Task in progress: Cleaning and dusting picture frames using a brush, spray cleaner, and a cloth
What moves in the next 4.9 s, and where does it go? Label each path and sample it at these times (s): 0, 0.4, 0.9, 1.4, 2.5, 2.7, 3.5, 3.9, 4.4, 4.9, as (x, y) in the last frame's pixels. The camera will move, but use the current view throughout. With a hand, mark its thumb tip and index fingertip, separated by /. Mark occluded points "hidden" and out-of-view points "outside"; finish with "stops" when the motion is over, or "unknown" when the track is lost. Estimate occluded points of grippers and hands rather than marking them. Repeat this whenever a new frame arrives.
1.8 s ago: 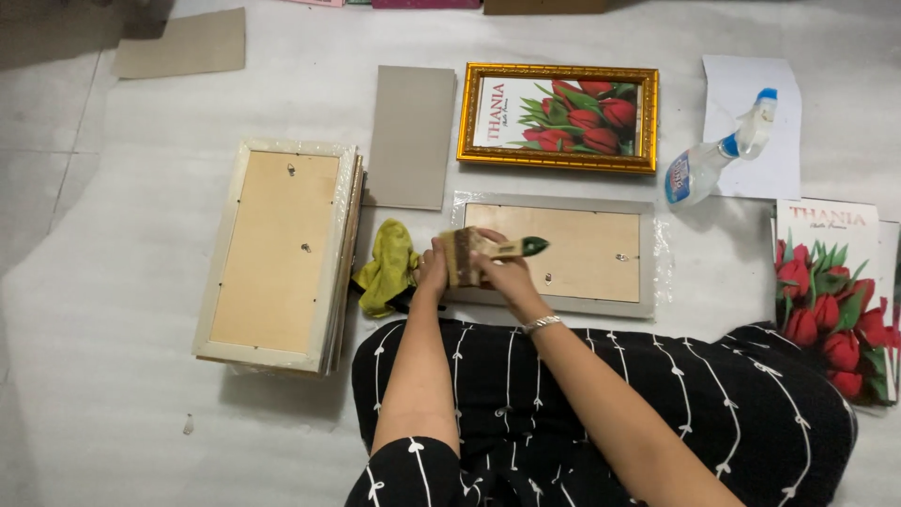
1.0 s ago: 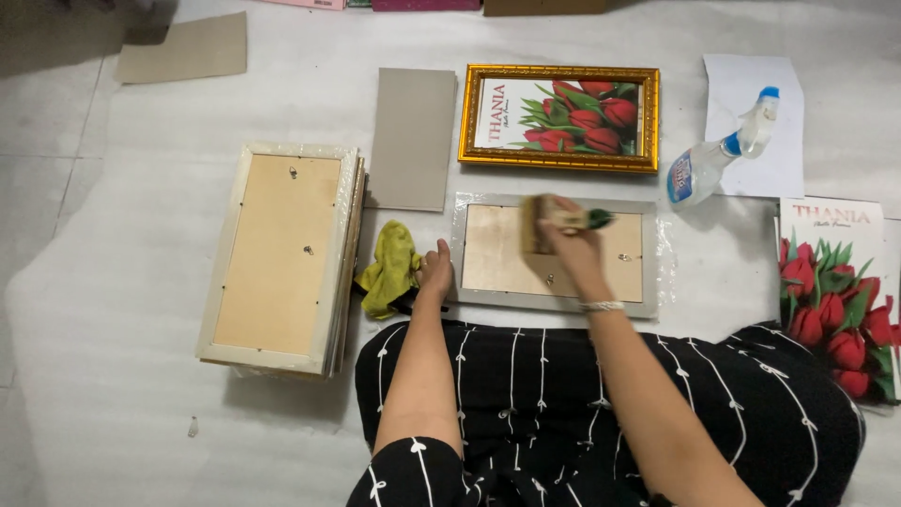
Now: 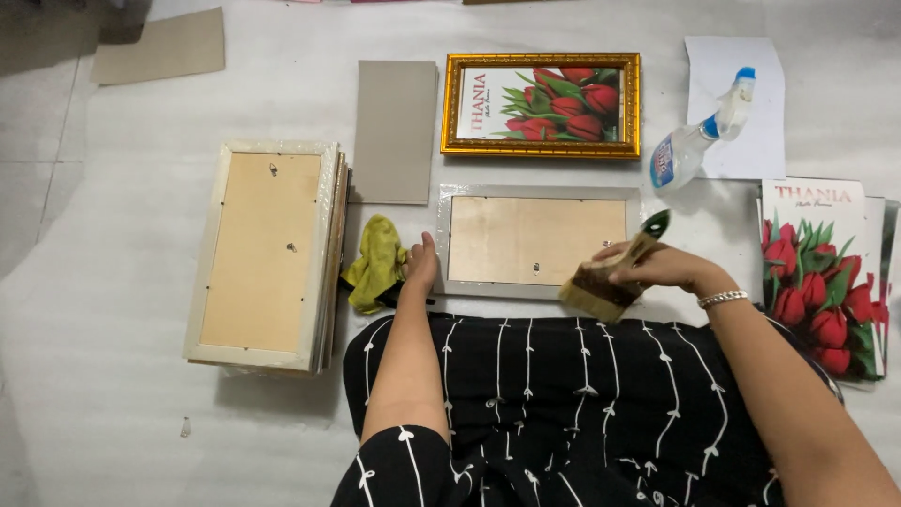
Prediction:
wide paintbrush with green-tipped wooden handle: (615, 270) (622, 182) (608, 171) (554, 172) (479, 193) (479, 162) (607, 200) (486, 229) (649, 231) (497, 254)
right hand: (607, 270)/(601, 249) (606, 194)/(611, 173) (588, 182)/(595, 162) (533, 182)/(541, 165) (463, 200)/(474, 190) (453, 169)/(470, 164) (591, 198)/(604, 202) (474, 228)/(483, 207) (622, 228)/(641, 223) (484, 254)/(493, 233)

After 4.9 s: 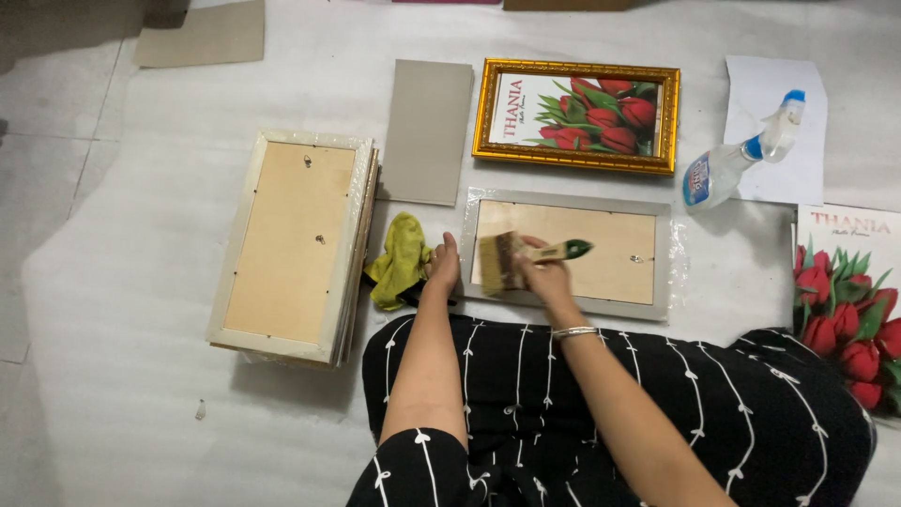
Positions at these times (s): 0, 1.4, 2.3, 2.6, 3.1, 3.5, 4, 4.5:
wide paintbrush with green-tipped wooden handle: (522, 259) (699, 281) (675, 229) (701, 233) (728, 253) (722, 259) (714, 259) (714, 259)
left hand: (445, 230)/(446, 247) (446, 232)/(446, 248) (444, 231)/(444, 248) (443, 235)/(445, 249) (444, 237)/(442, 249) (454, 237)/(447, 250) (476, 260)/(456, 255) (472, 259)/(454, 257)
right hand: (509, 258)/(519, 238) (679, 277)/(693, 264) (662, 227)/(677, 227) (688, 239)/(695, 210) (718, 270)/(707, 240) (711, 273)/(697, 249) (654, 254)/(668, 253) (650, 254)/(660, 251)

